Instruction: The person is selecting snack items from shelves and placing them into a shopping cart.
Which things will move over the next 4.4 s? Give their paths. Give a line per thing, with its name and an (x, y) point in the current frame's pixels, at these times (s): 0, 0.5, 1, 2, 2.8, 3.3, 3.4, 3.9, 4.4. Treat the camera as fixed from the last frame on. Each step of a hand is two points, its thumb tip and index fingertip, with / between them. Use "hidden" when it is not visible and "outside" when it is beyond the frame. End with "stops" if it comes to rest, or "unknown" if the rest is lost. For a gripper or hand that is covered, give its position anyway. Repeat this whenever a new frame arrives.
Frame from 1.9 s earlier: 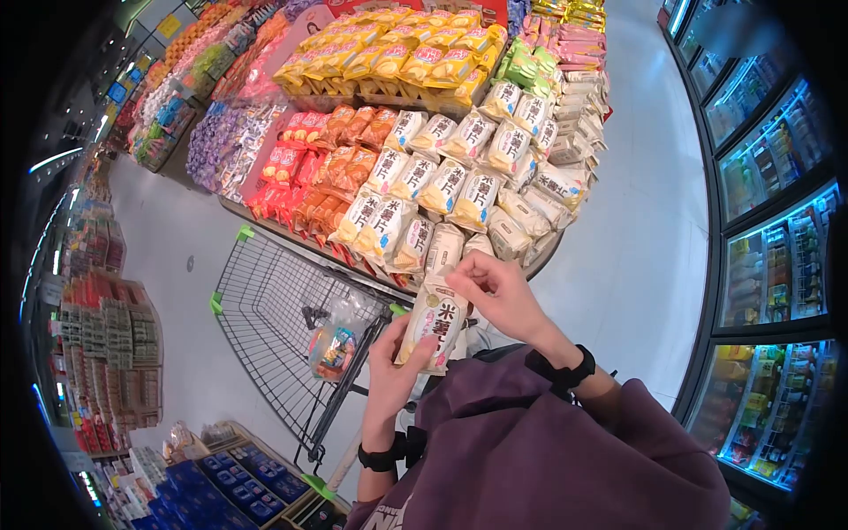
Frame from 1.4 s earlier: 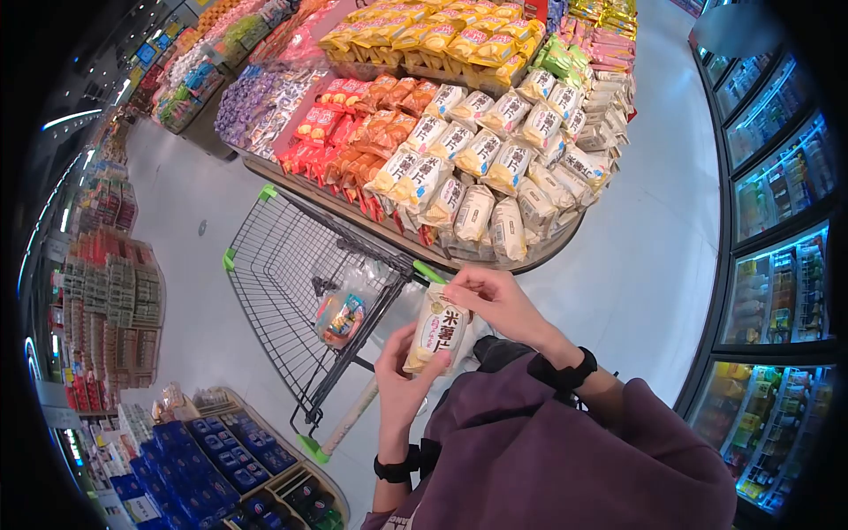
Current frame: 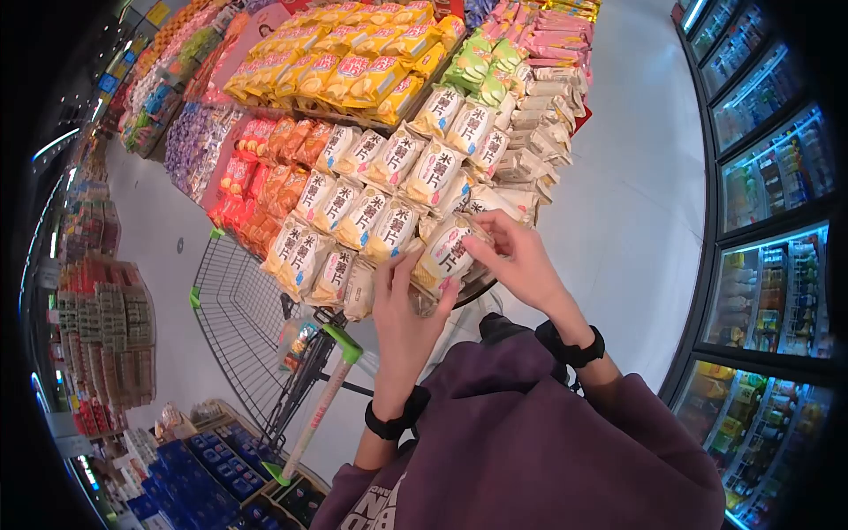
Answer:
white rice chip packet: (448, 256) (452, 237) (447, 241) (450, 230) (439, 231) (448, 219) (454, 217) (456, 210) (424, 226)
left hand: (450, 284)/(418, 253) (454, 244)/(424, 216) (425, 238)/(405, 225) (432, 236)/(421, 223) (454, 246)/(447, 221) (416, 313)/(409, 296) (400, 335)/(393, 320) (382, 379)/(376, 369) (438, 310)/(440, 295)
right hand: (466, 243)/(471, 225) (470, 193)/(473, 193) (471, 185)/(463, 176) (473, 179)/(475, 165) (466, 228)/(461, 205) (455, 241)/(453, 225) (447, 254)/(446, 236) (422, 252)/(434, 209) (438, 253)/(441, 212)

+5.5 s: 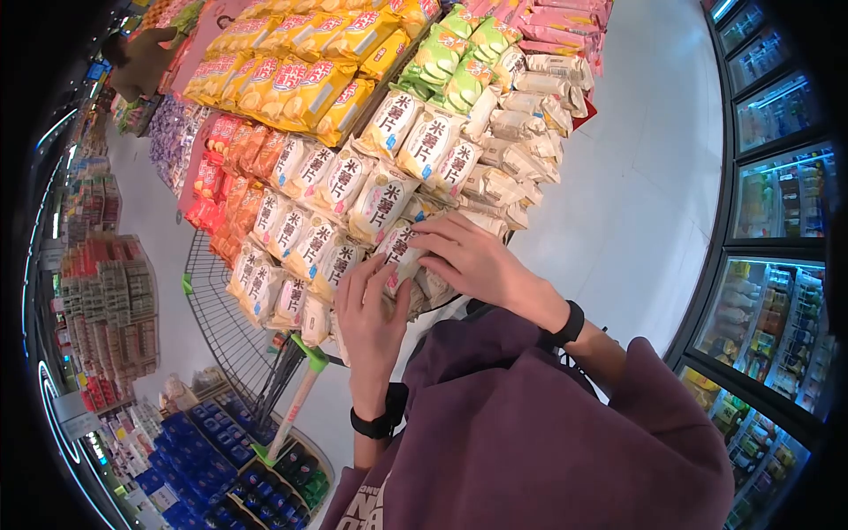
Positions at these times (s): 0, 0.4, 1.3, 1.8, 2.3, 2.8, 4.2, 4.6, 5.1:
white rice chip packet: (400, 252) (401, 254) (412, 217) stops
left hand: (404, 285)/(392, 265) (393, 294)/(382, 278) (299, 457)/(292, 455) (251, 412)/(249, 408) (285, 334)/(287, 333) (282, 327)/(281, 318) (270, 323)/(277, 316) (286, 335)/(284, 319) (283, 336)/(282, 321)
right hand: (425, 263)/(416, 244) (415, 286)/(414, 276) (291, 434)/(280, 434) (289, 395)/(287, 385) (284, 374)/(279, 367) (291, 368)/(283, 361) stops

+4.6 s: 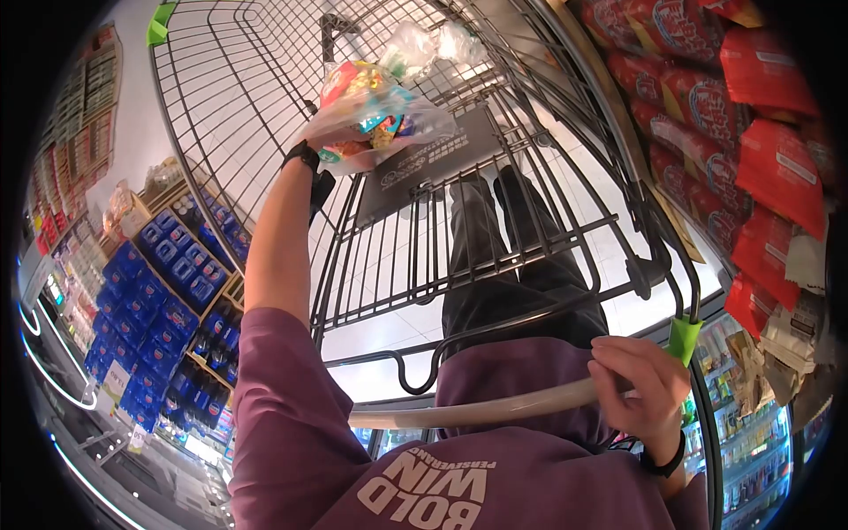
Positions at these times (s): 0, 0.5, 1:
orange snack packet: (351, 90) (353, 92) (402, 177)
left hand: (365, 137)/(365, 103) (362, 139)/(365, 106) (429, 213)/(376, 166)
right hand: (595, 358)/(599, 350) (594, 365)/(600, 356) (592, 396)/(620, 364)

